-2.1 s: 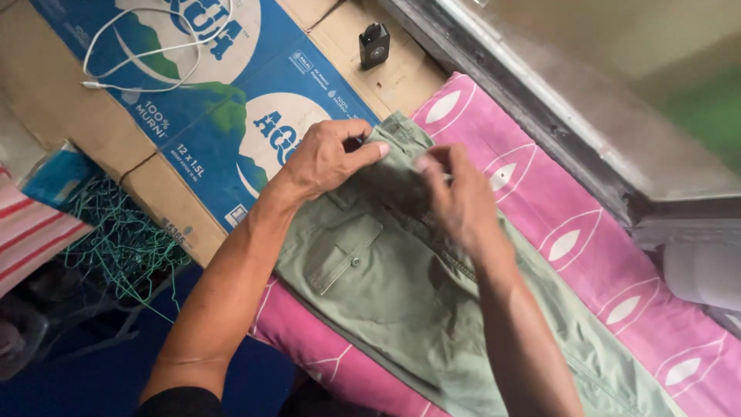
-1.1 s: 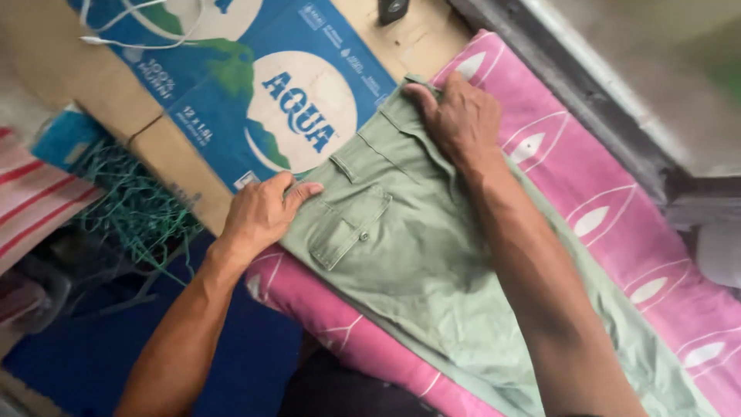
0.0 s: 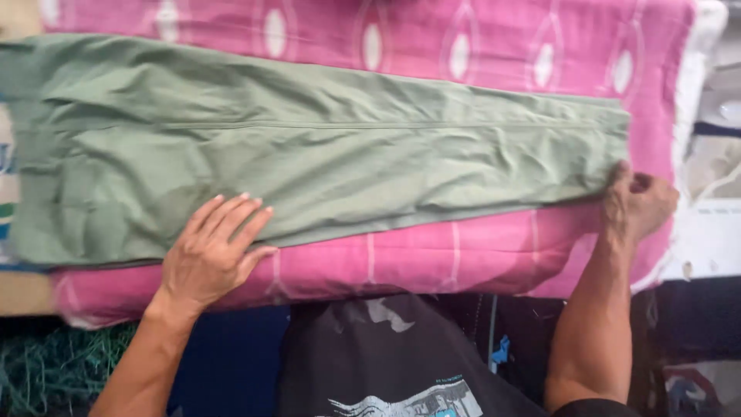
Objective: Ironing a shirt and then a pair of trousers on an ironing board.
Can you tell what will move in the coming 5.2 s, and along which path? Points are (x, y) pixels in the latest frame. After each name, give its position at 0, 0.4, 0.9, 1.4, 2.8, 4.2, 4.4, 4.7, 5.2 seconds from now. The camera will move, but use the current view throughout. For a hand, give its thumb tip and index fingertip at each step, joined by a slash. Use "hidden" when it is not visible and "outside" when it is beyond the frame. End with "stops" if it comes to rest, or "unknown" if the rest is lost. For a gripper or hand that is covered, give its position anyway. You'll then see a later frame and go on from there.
light green trousers: (289, 148) (323, 137) (349, 158) (342, 181) (395, 165) (379, 123) (383, 116) (386, 110) (394, 126)
left hand: (268, 247)/(262, 212) (295, 219)/(316, 185) (408, 196)/(405, 145) (370, 158)/(311, 92) (283, 125)/(203, 71) (194, 247)/(204, 211) (187, 237)/(199, 204) (193, 229)/(199, 202) (252, 185)/(186, 143)
right hand: (624, 164)/(650, 178) (706, 172)/(699, 174) (650, 147)/(656, 162) (642, 141)/(651, 137) (252, 41)/(250, 13) (585, 137)/(609, 114) (597, 137)/(613, 127) (614, 134)/(608, 157) (599, 142)/(604, 155)

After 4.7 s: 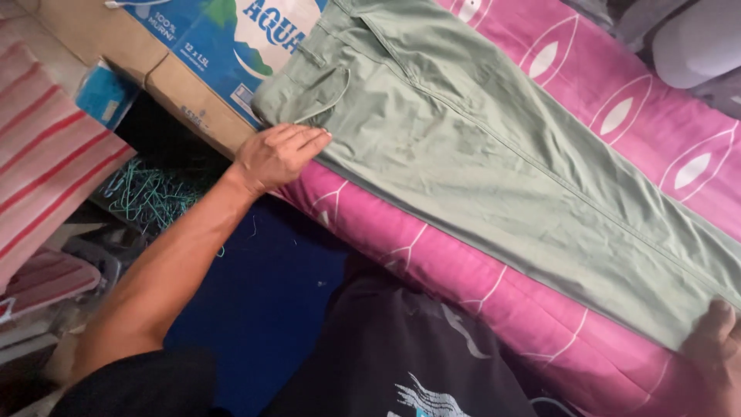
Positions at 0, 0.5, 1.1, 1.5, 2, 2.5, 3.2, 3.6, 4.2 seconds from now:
light green trousers: (504, 156) (502, 174) (466, 158) (485, 164) (512, 155) stops
left hand: (310, 150)/(327, 133) (371, 145)/(348, 86) (453, 225)/(463, 160) (533, 278)/(552, 218) (492, 238)/(479, 186) (403, 179)/(378, 107) (369, 182)/(356, 118) (340, 79)/(342, 60) (308, 48)/(276, 13)
right hand: (721, 307)/(700, 327) (698, 306)/(695, 322) outside outside unknown

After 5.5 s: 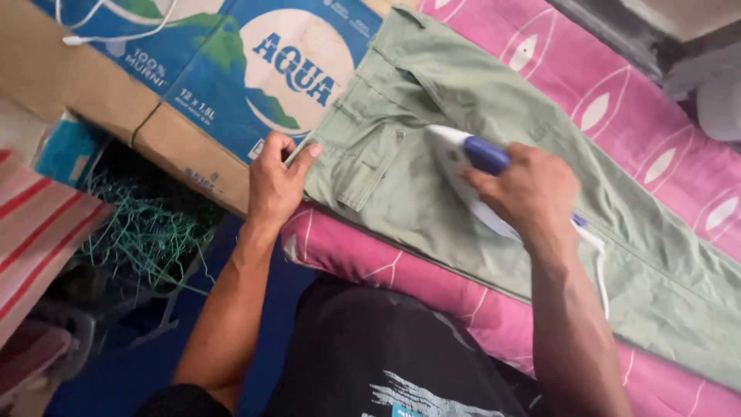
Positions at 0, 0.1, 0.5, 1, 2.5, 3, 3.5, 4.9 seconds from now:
light green trousers: (567, 214) (574, 219) (565, 216) (610, 235) (610, 235) (610, 235) (610, 235) (592, 211)
white and blue iron: (492, 176) (484, 176) (464, 226) (529, 245) hidden hidden hidden (597, 131)
left hand: (318, 148)/(293, 153) (319, 148)/(292, 153) (314, 144)/(291, 147) (434, 188)/(424, 133) (500, 239)/(514, 179) outside (657, 284)/(654, 247) (446, 40)/(444, 11)
right hand: (468, 172)/(510, 171) (455, 174)/(494, 170) (427, 234)/(459, 220) (486, 255)/(520, 248) unknown

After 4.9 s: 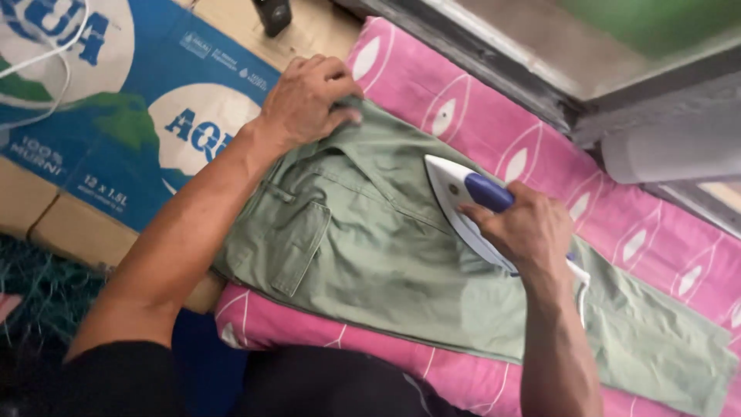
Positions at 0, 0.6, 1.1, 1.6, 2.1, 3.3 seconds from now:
light green trousers: (492, 272) (483, 268) (481, 263) (472, 258) (496, 266) (534, 289)
white and blue iron: (486, 211) (454, 174) (425, 179) (434, 165) (518, 220) (495, 297)
left hand: (359, 118)/(354, 94) (357, 106)/(345, 96) (354, 101)/(340, 97) (343, 94)/(332, 95) (338, 89)/(332, 80) (399, 344)/(393, 320)
right hand: (462, 209)/(503, 203) (424, 175)/(454, 159) (403, 194)/(435, 170) (400, 170)/(437, 155) (495, 218)/(532, 209) (470, 294)/(506, 295)

